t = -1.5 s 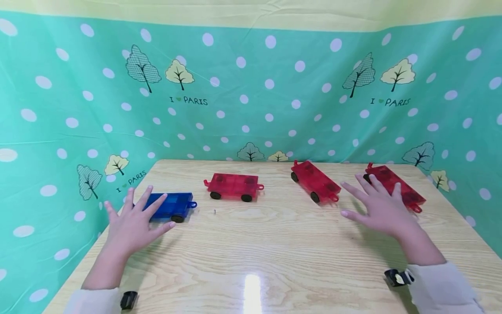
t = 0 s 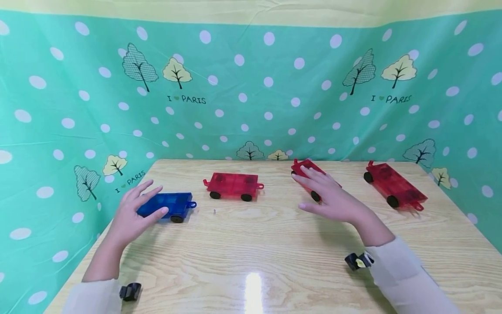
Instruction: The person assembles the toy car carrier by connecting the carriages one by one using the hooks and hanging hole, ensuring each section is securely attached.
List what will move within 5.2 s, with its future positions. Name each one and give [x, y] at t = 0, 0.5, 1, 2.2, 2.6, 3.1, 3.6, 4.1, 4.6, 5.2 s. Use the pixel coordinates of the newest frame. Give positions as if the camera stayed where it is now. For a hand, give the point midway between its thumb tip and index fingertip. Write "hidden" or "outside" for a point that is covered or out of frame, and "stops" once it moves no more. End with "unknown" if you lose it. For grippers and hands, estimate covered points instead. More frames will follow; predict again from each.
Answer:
red toy carriage: [234, 185] [234, 185] [234, 185] [234, 185] [234, 185] [233, 184] [233, 185] [234, 187] [232, 192] [230, 199]
left hand: [158, 199] [160, 198] [162, 203] [164, 203] [166, 205] [167, 208] [168, 207] [168, 207] [167, 206] [170, 199]
right hand: [294, 192] [277, 191] [260, 192] [234, 189] [230, 184] [228, 185] [233, 186] [235, 187] unknown

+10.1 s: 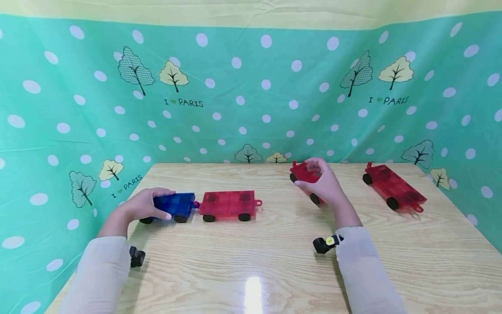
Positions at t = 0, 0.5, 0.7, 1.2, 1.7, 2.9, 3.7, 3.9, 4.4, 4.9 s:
red toy carriage: [312, 179] [313, 180] [313, 181] [313, 181] [315, 181] [312, 189] [305, 201] [304, 203] stops
right hand: [299, 172] [305, 174] [305, 177] [309, 179] [312, 180] [311, 189] [302, 203] stops

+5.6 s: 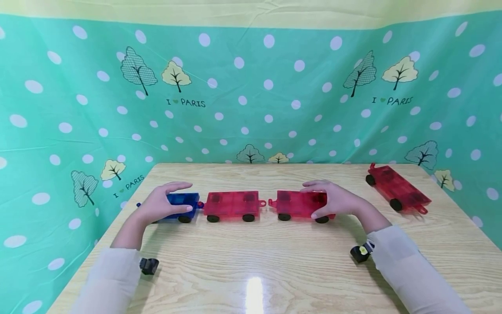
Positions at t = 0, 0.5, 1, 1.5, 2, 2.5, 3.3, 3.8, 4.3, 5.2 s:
left hand: [187, 198] [196, 199] [207, 200] [221, 203] [232, 203] [240, 206] [248, 205] [246, 203] [249, 200] [248, 204]

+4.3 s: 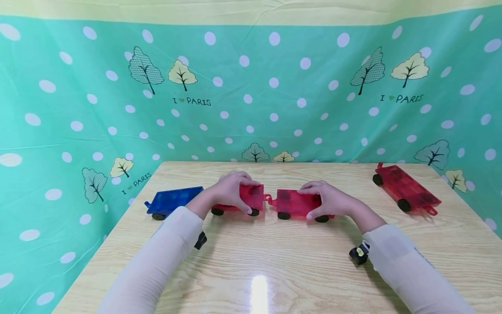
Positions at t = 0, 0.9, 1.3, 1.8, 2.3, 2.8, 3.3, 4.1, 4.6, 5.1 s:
right hand: [300, 206] [297, 207] [301, 207] [310, 203] [320, 196] [334, 190] [351, 183] [375, 179] [386, 176] [393, 176]

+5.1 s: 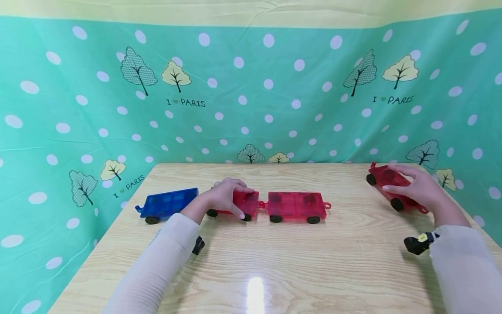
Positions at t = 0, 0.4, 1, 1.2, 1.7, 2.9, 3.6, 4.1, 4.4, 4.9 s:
red toy carriage: [398, 186] [398, 187] [399, 187] [399, 187] [399, 190] [382, 199] [375, 207] stops
right hand: [386, 176] [389, 176] [391, 181] [394, 184] [391, 187] [375, 197] [370, 207] stops

